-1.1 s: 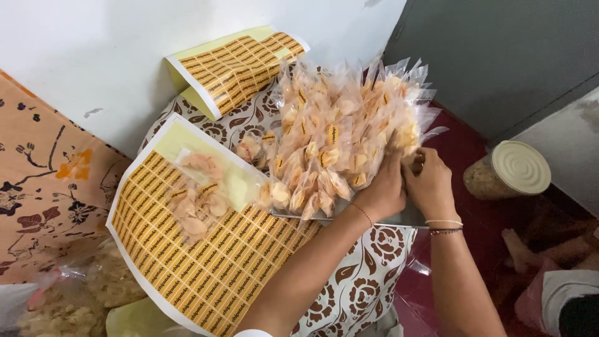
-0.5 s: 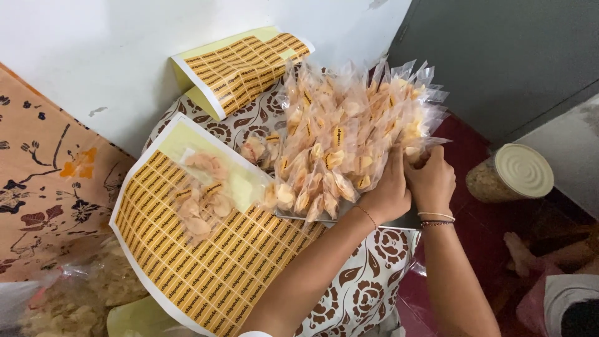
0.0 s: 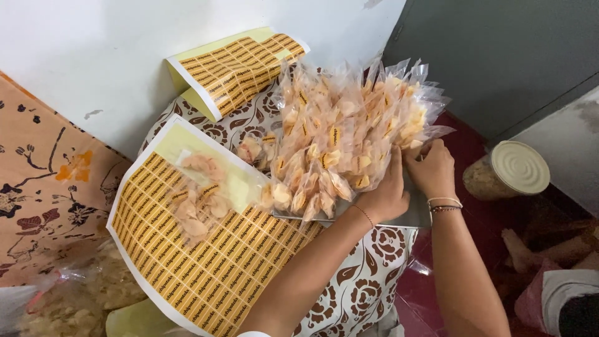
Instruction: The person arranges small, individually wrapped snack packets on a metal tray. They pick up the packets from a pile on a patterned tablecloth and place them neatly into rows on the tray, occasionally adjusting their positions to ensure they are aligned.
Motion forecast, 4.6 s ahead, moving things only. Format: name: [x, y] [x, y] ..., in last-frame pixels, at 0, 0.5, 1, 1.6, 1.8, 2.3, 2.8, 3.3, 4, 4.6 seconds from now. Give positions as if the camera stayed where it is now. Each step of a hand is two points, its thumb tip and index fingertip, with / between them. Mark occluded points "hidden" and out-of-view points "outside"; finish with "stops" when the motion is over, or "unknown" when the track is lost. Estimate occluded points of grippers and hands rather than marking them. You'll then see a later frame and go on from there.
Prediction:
clear snack packet with pinkish chips: [255, 149] [255, 149] [255, 149] [255, 149] [255, 149] [255, 149] [250, 150] [251, 123] [414, 100] [423, 166]
left hand: [402, 194]/[398, 152] [401, 184]/[393, 148] [405, 177]/[396, 147] [409, 169]/[405, 146] [408, 167]/[407, 149] [414, 169]/[411, 149] [414, 165]/[412, 146] [412, 175]/[414, 159] [399, 161]/[412, 167] [407, 165]/[398, 150]
right hand: [407, 152]/[423, 154] [405, 149]/[425, 155] [407, 146]/[421, 151] [413, 162]/[430, 159] [445, 148]/[472, 141] [243, 121]/[235, 109] [239, 156]/[245, 132] [255, 127]/[246, 105] [439, 120]/[444, 92] [429, 191]/[451, 156]

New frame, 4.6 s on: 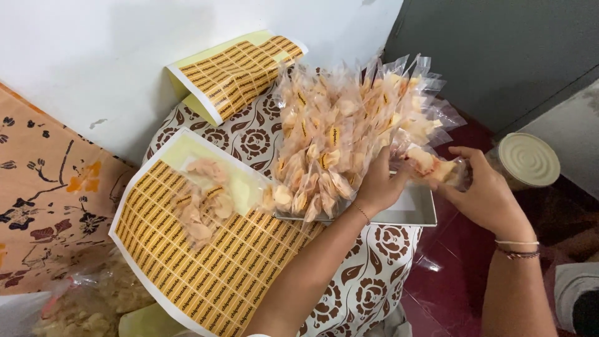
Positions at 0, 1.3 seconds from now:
left hand: [410, 164]/[401, 149] [411, 182]/[411, 173]
right hand: [434, 189]/[455, 153] [453, 168]/[439, 146]

